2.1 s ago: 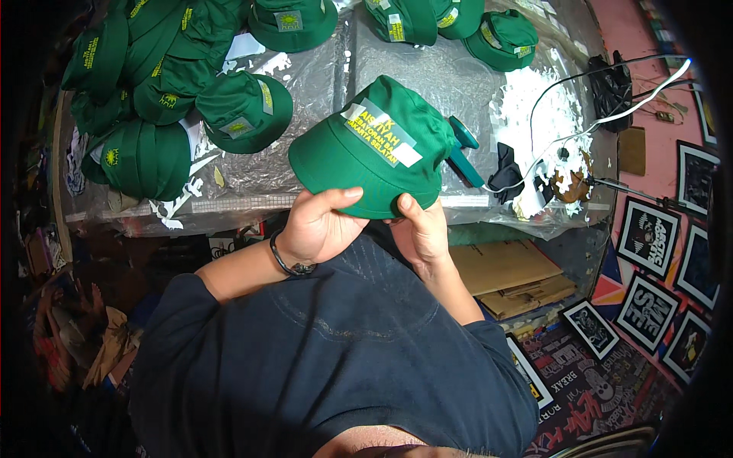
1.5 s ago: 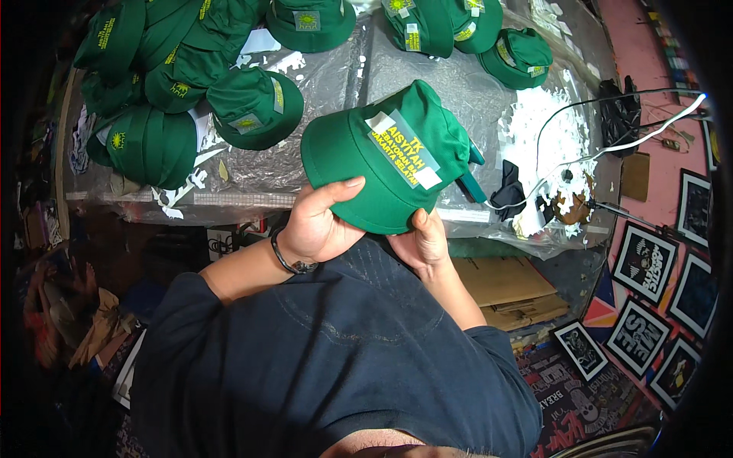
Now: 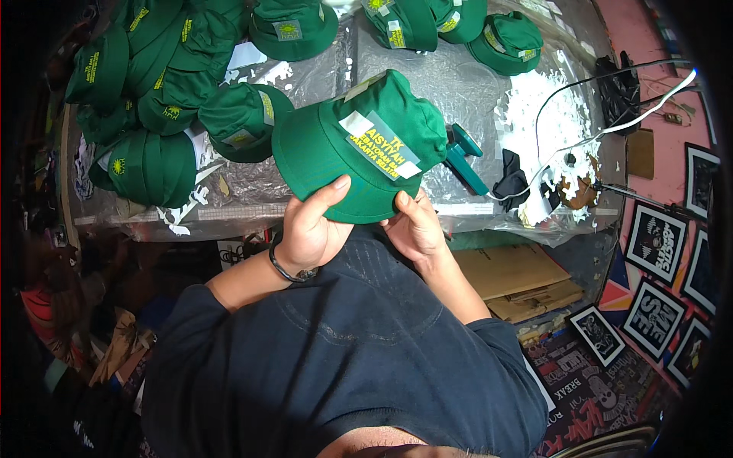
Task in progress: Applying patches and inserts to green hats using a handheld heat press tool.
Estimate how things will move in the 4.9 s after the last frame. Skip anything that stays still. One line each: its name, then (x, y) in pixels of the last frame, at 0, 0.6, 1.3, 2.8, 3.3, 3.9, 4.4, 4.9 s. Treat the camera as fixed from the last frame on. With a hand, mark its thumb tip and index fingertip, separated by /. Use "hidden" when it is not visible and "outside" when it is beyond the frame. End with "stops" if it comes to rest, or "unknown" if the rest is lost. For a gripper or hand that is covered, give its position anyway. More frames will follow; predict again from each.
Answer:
green bucket hat with yellow lettering: (360, 147) (372, 115) (356, 127) (369, 164) (359, 167) (367, 170) (373, 172) (376, 187)
small white tape piece: (408, 169) (381, 127) (352, 134) (387, 182) (396, 186) (411, 205) (418, 201) (416, 214)
small white tape piece: (356, 124) hidden hidden (355, 131) (360, 129) (385, 143) (384, 144) (390, 158)
left hand: (337, 179)/(359, 155) (315, 132)/(340, 107) (302, 139)/(330, 142) (318, 169)/(349, 152) (332, 187)/(354, 159) (353, 201)/(378, 168) (364, 204)/(384, 174) (367, 219)/(386, 198)
right hand: (404, 190)/(388, 182) (230, 446)/(192, 415) (130, 388)/(108, 353) outside (443, 225)/(465, 198) (433, 178)/(444, 167) (437, 174)/(450, 168) (464, 162)/(466, 161)

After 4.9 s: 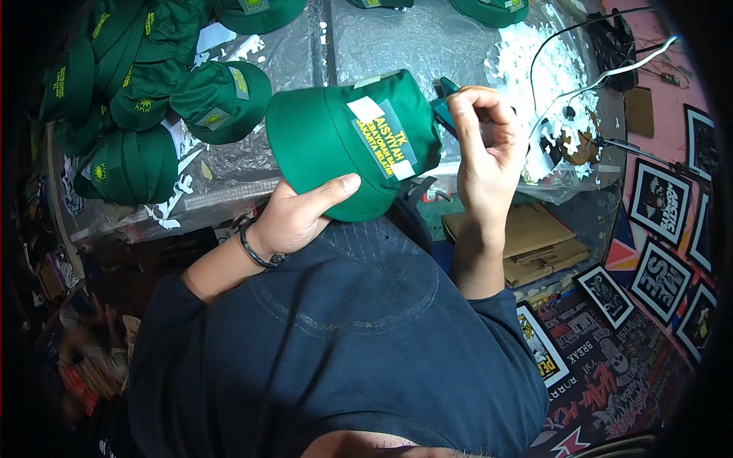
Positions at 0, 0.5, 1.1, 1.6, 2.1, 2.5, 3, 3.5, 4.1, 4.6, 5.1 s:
green bucket hat with yellow lettering: (354, 143) (359, 150) (366, 155) (349, 141) (337, 124) (335, 123) (335, 122) (333, 131) (336, 128) (323, 120) (308, 108)
teal handheld heat press: (443, 105) (443, 105) (443, 105) (443, 105) (443, 105) (443, 105) (443, 105) (443, 105) (443, 105) (450, 108) (454, 88)
small white tape piece: (403, 169) (401, 181) (408, 177) (403, 163) hidden hidden hidden (389, 150) (372, 137) (360, 128) (353, 114)
small white tape piece: (365, 109) (369, 116) (371, 113) (356, 104) (348, 98) (351, 100) (355, 103) (344, 104) (350, 107) (311, 91) (310, 77)
left hand: (347, 181)/(367, 154) (347, 182)/(369, 156) (350, 171)/(368, 144) (345, 172)/(360, 140) (336, 171)/(350, 136) (338, 168)/(350, 137) (342, 167)/(350, 132) (343, 171)/(350, 140) (349, 170)/(354, 142) (311, 144)/(318, 114) (311, 137)/(316, 109)
right hand: (452, 105)/(454, 104) (432, 122)/(438, 120) (430, 116)/(435, 117) (430, 125)/(445, 112) (382, 171)/(388, 135) (383, 177)/(384, 124) (380, 175)/(372, 116) (373, 172)/(395, 116) (377, 169)/(413, 118) (455, 133)/(465, 118) (445, 123)/(462, 105)

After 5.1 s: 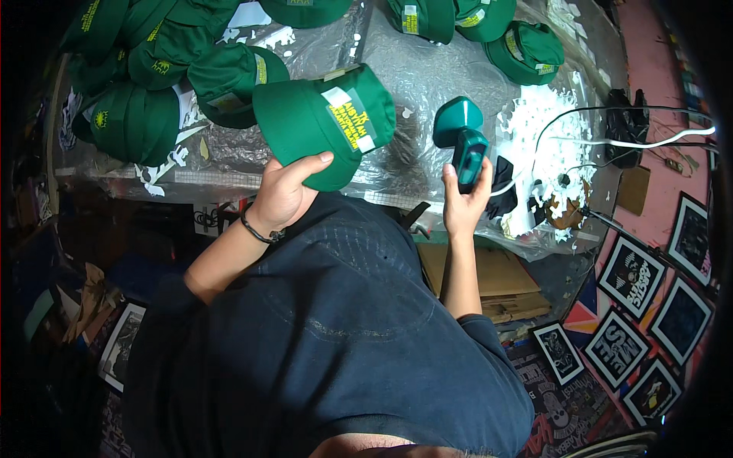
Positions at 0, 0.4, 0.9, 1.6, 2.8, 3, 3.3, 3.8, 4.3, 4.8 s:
teal handheld heat press: (464, 139) (409, 152) (405, 153) (393, 154) (385, 159) stops
small white tape piece: (336, 96) (350, 100) (361, 106) (347, 111) (342, 116) stops
left hand: (320, 156)/(332, 129) (337, 169)/(347, 156) (347, 177)/(363, 159) (336, 200)/(346, 175) (335, 211)/(349, 171) (333, 214)/(350, 174) (333, 217)/(352, 173) (335, 214)/(349, 174) stops
right hand: (446, 169)/(466, 156) (405, 200)/(443, 164) (399, 202)/(442, 164) (386, 194)/(422, 163) (380, 199)/(418, 168) (380, 199)/(415, 168) stops

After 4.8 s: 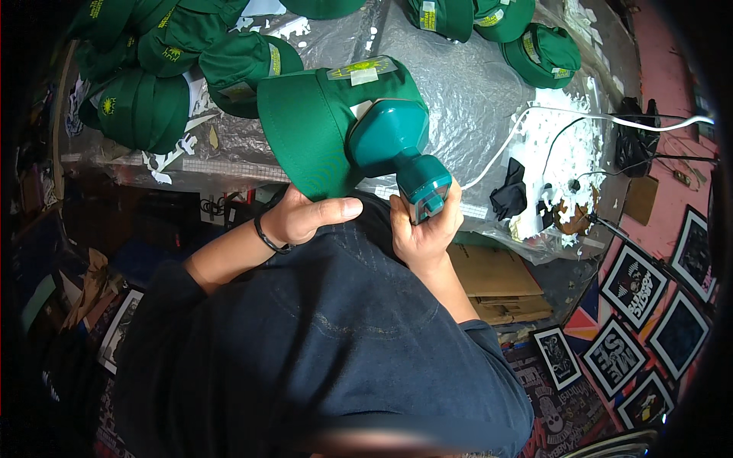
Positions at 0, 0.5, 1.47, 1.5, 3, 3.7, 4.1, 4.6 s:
green bucket hat with yellow lettering: (332, 124) (328, 122) (296, 142) (292, 144) (251, 180) (340, 167) (377, 192) (387, 201)
teal handheld heat press: (401, 156) (397, 150) (463, 124) stops
small white tape piece: hidden hidden (325, 157) (322, 158) (286, 210) (415, 183) (448, 177) (453, 182)
small white tape piece: (360, 109) (355, 105) (288, 101) (285, 101) (267, 134) (377, 151) (423, 183) (436, 200)
left hand: (350, 206)/(365, 165) (346, 196)/(363, 154) (243, 151)/(288, 118) (240, 152)/(285, 120) (238, 211)/(256, 179) (331, 230)/(352, 213) (377, 250)/(385, 250) (390, 251)/(404, 244)
right hand: (391, 192)/(426, 166) (386, 187)/(423, 161) (456, 143)/(471, 131) (455, 143)/(470, 131) (301, 221)/(278, 207) (419, 212)/(430, 193) (439, 211)/(469, 190) (439, 211)/(470, 197)

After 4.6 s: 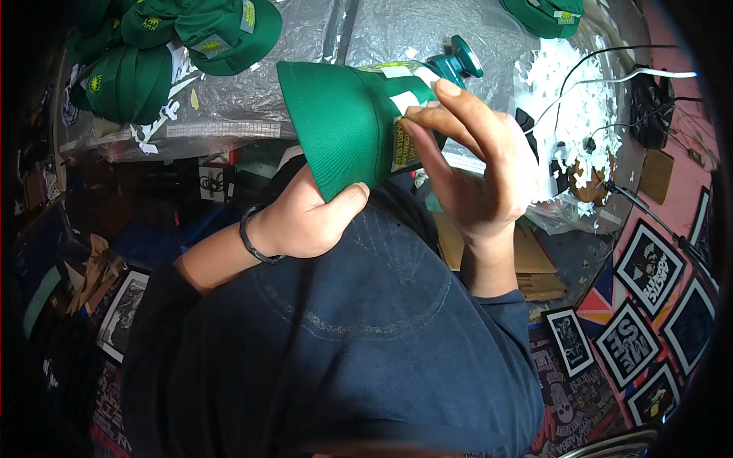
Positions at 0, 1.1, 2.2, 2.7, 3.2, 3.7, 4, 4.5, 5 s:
green bucket hat with yellow lettering: (353, 124) (360, 110) (362, 107) (324, 97) (326, 84) (353, 102) (347, 92) (314, 68) (306, 66)
left hand: (361, 187)/(378, 177) (316, 131)/(337, 94) (341, 145)/(365, 99) (318, 142)/(333, 112) (314, 143)/(332, 112) (329, 127)/(357, 94) (325, 128)/(352, 90) (316, 118)/(328, 88) (310, 123)/(318, 110)
right hand: (417, 126)/(446, 83) (526, 197)/(538, 198) (515, 161)/(524, 167) (364, 167)/(357, 136) (428, 81)/(444, 58) (418, 77)/(422, 75) (419, 75)/(423, 74) (312, 138)/(357, 51) (302, 132)/(344, 43)

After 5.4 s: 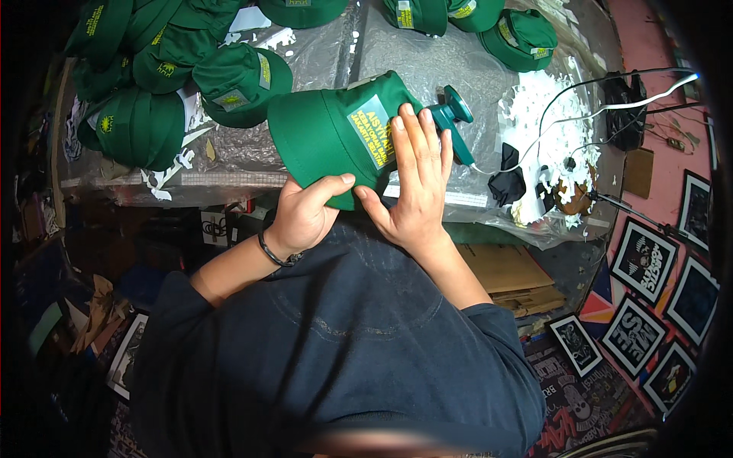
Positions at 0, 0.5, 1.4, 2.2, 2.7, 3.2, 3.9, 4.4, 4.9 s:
green bucket hat with yellow lettering: (341, 137) (345, 140) (375, 152) (375, 154) (367, 150) (364, 143) (373, 148) (369, 153) (363, 151)
teal handheld heat press: (454, 120) (454, 120) (454, 120) (454, 120) (454, 120) (454, 120) (447, 121) (474, 128) (447, 172)
left hand: (343, 175)/(349, 151) (343, 176)/(354, 141) (360, 185)/(378, 149) (363, 180)/(383, 148) (362, 180)/(375, 145) (356, 175)/(371, 142) (365, 183)/(375, 149) (367, 187)/(373, 155) (377, 190)/(384, 166)
right hand: (358, 184)/(399, 119) (388, 175)/(405, 128) (434, 122)/(436, 123) (433, 119)/(434, 120) (430, 115)/(431, 116) (423, 116)/(424, 114) (447, 150)/(459, 133) (464, 155)/(480, 143) (444, 220)/(477, 177)

